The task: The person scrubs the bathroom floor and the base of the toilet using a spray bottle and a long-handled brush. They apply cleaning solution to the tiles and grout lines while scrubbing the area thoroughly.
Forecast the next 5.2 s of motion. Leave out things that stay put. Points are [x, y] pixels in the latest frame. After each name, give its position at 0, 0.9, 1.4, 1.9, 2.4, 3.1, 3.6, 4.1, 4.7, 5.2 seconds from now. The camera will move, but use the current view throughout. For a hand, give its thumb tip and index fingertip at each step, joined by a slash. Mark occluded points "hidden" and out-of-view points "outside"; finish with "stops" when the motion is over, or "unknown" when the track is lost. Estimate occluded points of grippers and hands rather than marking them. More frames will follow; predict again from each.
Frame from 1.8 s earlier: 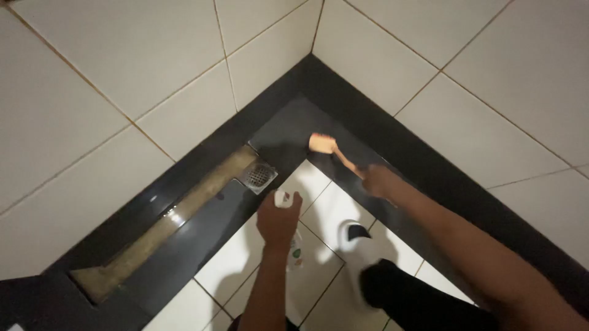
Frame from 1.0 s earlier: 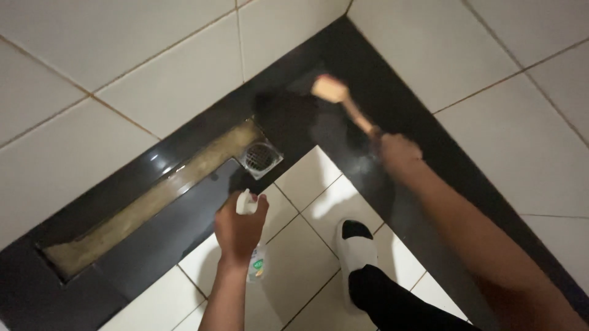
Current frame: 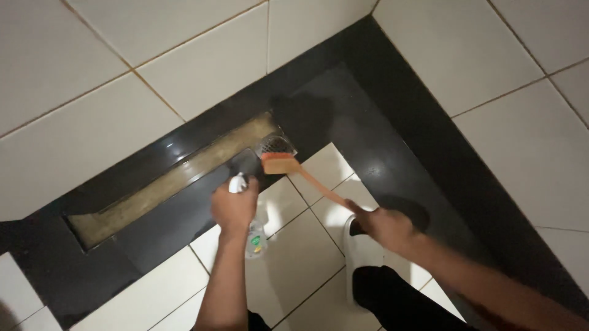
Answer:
orange long-handled brush: [331, 196] [333, 120] [308, 109] [201, 158] [241, 130] [291, 112] [201, 177] [264, 134] [195, 192] [230, 151]
white spray bottle: [250, 221] [170, 267] [145, 295] [154, 289] [160, 294] [171, 278] [166, 281] [170, 278] [162, 285] [128, 303]
left hand: [256, 181]/[248, 189] [181, 232]/[176, 237] [149, 262]/[141, 261] [151, 263]/[143, 260] [160, 274]/[154, 273] [177, 254]/[157, 243] [169, 257]/[165, 254] [173, 256]/[166, 251] [165, 250]/[162, 261] [131, 278]/[124, 282]
right hand: [370, 218]/[354, 210] [351, 122]/[350, 115] [318, 110]/[335, 106] [214, 152]/[227, 139] [246, 129]/[266, 119] [304, 111]/[332, 106] [224, 170]/[231, 164] [285, 135]/[302, 126] [224, 194]/[244, 188] [259, 147]/[266, 138]

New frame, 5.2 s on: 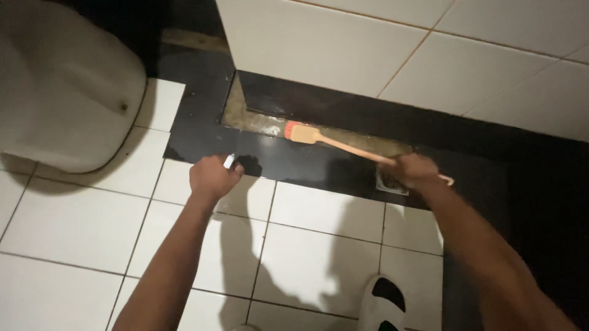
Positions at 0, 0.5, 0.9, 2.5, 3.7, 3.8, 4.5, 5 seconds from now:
orange long-handled brush: [363, 154] [349, 159] [332, 154] [298, 175] [234, 179] [233, 178] [246, 149] [235, 155]
white spray bottle: [219, 184] [219, 196] [223, 198] [183, 257] [165, 243] [166, 241] [128, 247] [128, 238]
left hand: [239, 169]/[229, 168] [236, 181]/[230, 171] [241, 184]/[232, 176] [199, 218]/[194, 221] [181, 205]/[177, 213] [178, 201]/[177, 208] [119, 206]/[120, 216] [113, 200]/[115, 212]
right hand: [390, 169]/[399, 169] [381, 165]/[389, 156] [362, 158]/[370, 157] [324, 176]/[330, 166] [264, 183]/[272, 179] [263, 183]/[272, 180] [274, 164]/[290, 163] [258, 169]/[275, 172]

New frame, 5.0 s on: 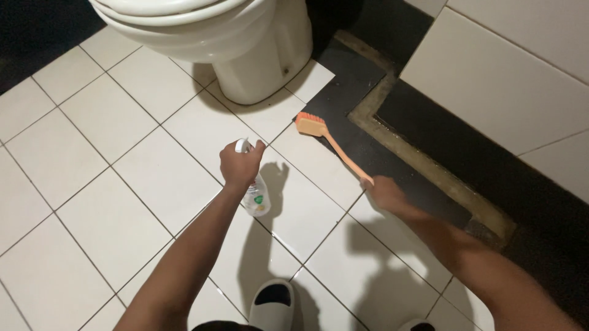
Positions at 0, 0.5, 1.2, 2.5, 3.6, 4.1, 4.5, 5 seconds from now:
orange long-handled brush: [348, 162] [367, 158] [310, 167] [371, 154] [361, 146] [338, 161] [364, 159] [376, 165]
white spray bottle: [251, 180] [247, 220] [242, 200] [251, 150] [273, 160] [278, 170] [272, 167] [281, 170]
left hand: [259, 148]/[253, 157] [252, 187]/[250, 199] [248, 170]/[243, 172] [270, 119]/[264, 127] [294, 129]/[288, 138] [301, 141]/[293, 147] [294, 138]/[287, 144] [308, 144]/[301, 150]
right hand: [363, 183]/[372, 193] [386, 181]/[394, 193] [336, 183]/[329, 178] [390, 185]/[382, 168] [376, 169]/[390, 174] [363, 179]/[358, 167] [384, 173]/[390, 173] [405, 189]/[412, 198]

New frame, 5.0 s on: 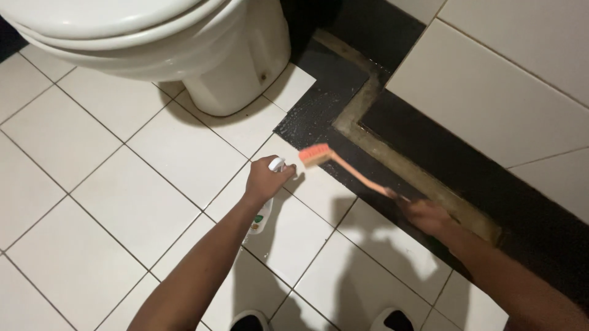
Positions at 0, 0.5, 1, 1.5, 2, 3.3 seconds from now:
orange long-handled brush: [364, 180] [347, 140] [334, 151] [351, 165] [334, 189] [333, 148]
white spray bottle: [264, 199] [255, 200] [248, 203] [241, 207] [243, 208] [254, 176]
left hand: [291, 168]/[284, 174] [282, 170]/[275, 175] [271, 175]/[267, 180] [266, 178]/[260, 182] [269, 178]/[262, 184] [271, 135]/[265, 152]
right hand: [395, 206]/[401, 213] [368, 171]/[364, 160] [365, 181]/[352, 166] [388, 197]/[371, 181] [379, 204]/[365, 200] [354, 178]/[348, 162]

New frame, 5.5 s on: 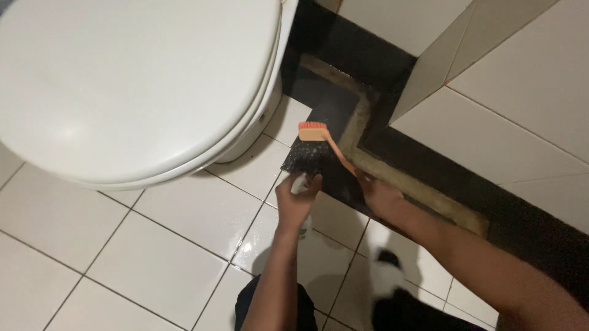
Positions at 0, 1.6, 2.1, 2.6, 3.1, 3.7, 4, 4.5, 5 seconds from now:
orange long-handled brush: [344, 161] [320, 169] [326, 166] [351, 142] [348, 127] [337, 132] [308, 185] [315, 170] [311, 160]
white spray bottle: [302, 208] [277, 192] [286, 186] [289, 190] [288, 187] [283, 188] [280, 188] [277, 187] [276, 188]
left hand: [319, 175]/[313, 182] [292, 171]/[287, 176] [302, 165]/[297, 173] [306, 168]/[301, 176] [306, 168]/[301, 175] [301, 167]/[295, 174] [298, 166]/[292, 174] [292, 165]/[287, 174] [292, 166]/[286, 174]
right hand: [368, 188]/[361, 177] [338, 200]/[336, 189] [348, 205]/[344, 187] [360, 180]/[357, 172] [358, 161]/[356, 148] [347, 155]/[345, 157] [339, 216]/[334, 202] [344, 201]/[340, 193] [335, 190]/[331, 182]

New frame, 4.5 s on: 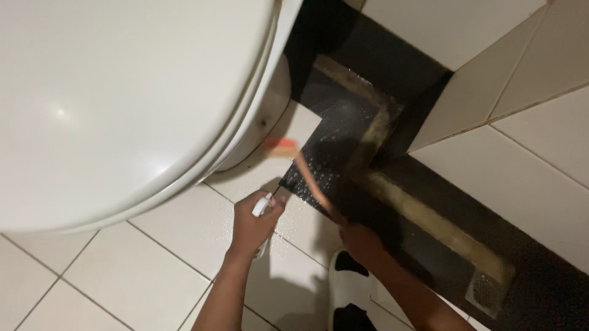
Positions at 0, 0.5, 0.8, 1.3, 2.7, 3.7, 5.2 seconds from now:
orange long-handled brush: [317, 193] [312, 184] [313, 177] [312, 179] [340, 160] [355, 165] outside
white spray bottle: [261, 226] [259, 229] [266, 230] [268, 229] [282, 224] [292, 225] hidden
left hand: [282, 202]/[275, 211] [282, 203]/[273, 212] [289, 207]/[280, 214] [292, 207]/[283, 214] [306, 204]/[299, 210] [317, 204]/[309, 212] unknown
right hand: [345, 232]/[342, 221] [334, 223]/[332, 212] [337, 217]/[333, 210] [328, 215]/[326, 213] [351, 187]/[350, 192] [359, 205]/[362, 199] outside

